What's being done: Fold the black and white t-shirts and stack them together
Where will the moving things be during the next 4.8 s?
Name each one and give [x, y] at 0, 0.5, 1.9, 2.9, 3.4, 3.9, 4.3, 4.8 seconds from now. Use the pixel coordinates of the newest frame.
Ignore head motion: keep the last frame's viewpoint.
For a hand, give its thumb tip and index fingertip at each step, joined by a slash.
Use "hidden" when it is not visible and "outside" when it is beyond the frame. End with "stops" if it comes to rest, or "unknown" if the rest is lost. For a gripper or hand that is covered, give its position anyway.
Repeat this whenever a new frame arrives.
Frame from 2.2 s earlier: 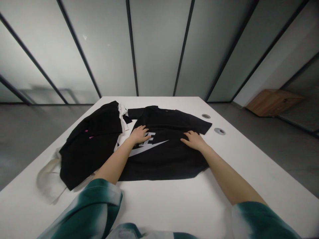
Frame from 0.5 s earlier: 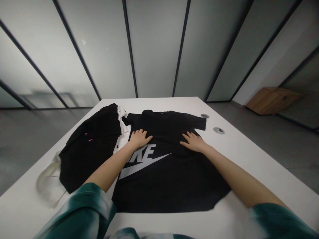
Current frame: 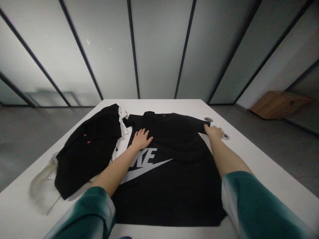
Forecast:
left hand: [152, 137]/[148, 131] [152, 138]/[148, 131] [155, 136]/[150, 129] [134, 123]/[128, 121] [135, 125]/[138, 120] unknown
right hand: [205, 125]/[211, 127] [205, 120]/[206, 115] unknown

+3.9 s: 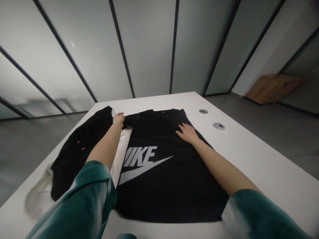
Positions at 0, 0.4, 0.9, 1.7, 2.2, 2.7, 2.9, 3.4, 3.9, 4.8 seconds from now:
black t-shirt with white Nike logo: [165, 158] [166, 158] [165, 158] [166, 151] [161, 140] [162, 137] stops
right hand: [176, 131]/[178, 126] [176, 131]/[178, 126] [176, 131]/[178, 125] [181, 129]/[181, 125] [177, 128]/[178, 124] [198, 141]/[202, 145] [196, 142]/[199, 144] [202, 153]/[199, 146] [184, 145]/[184, 136] [195, 149]/[192, 143]

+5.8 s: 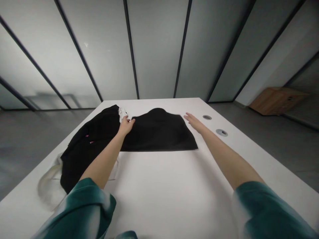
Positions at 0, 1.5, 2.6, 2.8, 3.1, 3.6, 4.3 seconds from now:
black t-shirt with white Nike logo: [159, 131] [171, 138] [171, 140] [170, 139] [170, 137] [169, 122] [165, 122]
right hand: [184, 116]/[184, 112] [181, 135]/[181, 131] [187, 132]/[187, 132] [188, 130]/[186, 131] [190, 125]/[191, 123] [202, 109]/[204, 105] [195, 113]/[196, 109]

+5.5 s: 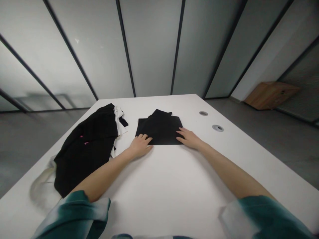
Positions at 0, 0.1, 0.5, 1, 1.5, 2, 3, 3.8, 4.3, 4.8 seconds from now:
left hand: [151, 144]/[151, 138] [145, 138]/[146, 133] [153, 139]/[149, 131] [162, 136]/[155, 131] [155, 136]/[154, 133] [153, 134]/[154, 137] [145, 118]/[149, 115] [152, 135]/[150, 133] [157, 142]/[154, 133] [156, 144]/[151, 131]
right hand: [177, 137]/[176, 132] [174, 139]/[174, 135] [168, 145]/[167, 138] [172, 135]/[173, 134] [169, 136]/[168, 133] [171, 133]/[168, 134] [171, 115]/[170, 113] [176, 134]/[172, 128] [168, 141]/[167, 134] [173, 135]/[173, 136]

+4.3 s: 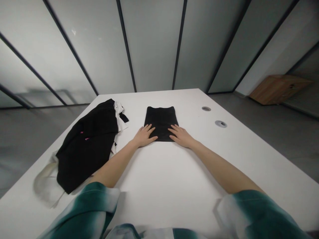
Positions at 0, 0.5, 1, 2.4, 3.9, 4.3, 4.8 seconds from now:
black t-shirt with white Nike logo: [161, 123] [158, 122] [159, 123] [159, 120] [156, 134] [162, 126] [205, 115]
left hand: [157, 137]/[155, 128] [156, 139]/[151, 127] [156, 139]/[151, 127] [148, 131]/[151, 128] [146, 132]/[147, 132] [145, 127]/[145, 123] [143, 127]/[144, 126]
right hand: [169, 136]/[168, 129] [174, 131]/[174, 131] [174, 130]/[173, 127] [174, 134]/[170, 127] [169, 136]/[167, 130] [170, 135]/[169, 129] [199, 124]/[200, 120]

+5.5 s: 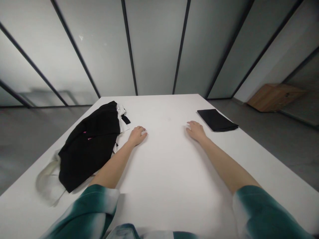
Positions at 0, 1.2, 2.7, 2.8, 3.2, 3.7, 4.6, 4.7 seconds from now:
black t-shirt with pink print: [90, 145] [90, 145] [95, 139] [95, 138] [108, 131] [155, 146] [147, 148] [147, 147]
left hand: [146, 134]/[146, 131] [146, 134]/[146, 131] [103, 119]/[99, 120] [100, 116]/[98, 117] [148, 122]/[149, 123] [156, 111]/[157, 112] [134, 133]/[142, 124] [137, 130]/[144, 124]
right hand: [188, 128]/[187, 124] [182, 132]/[181, 128] stops

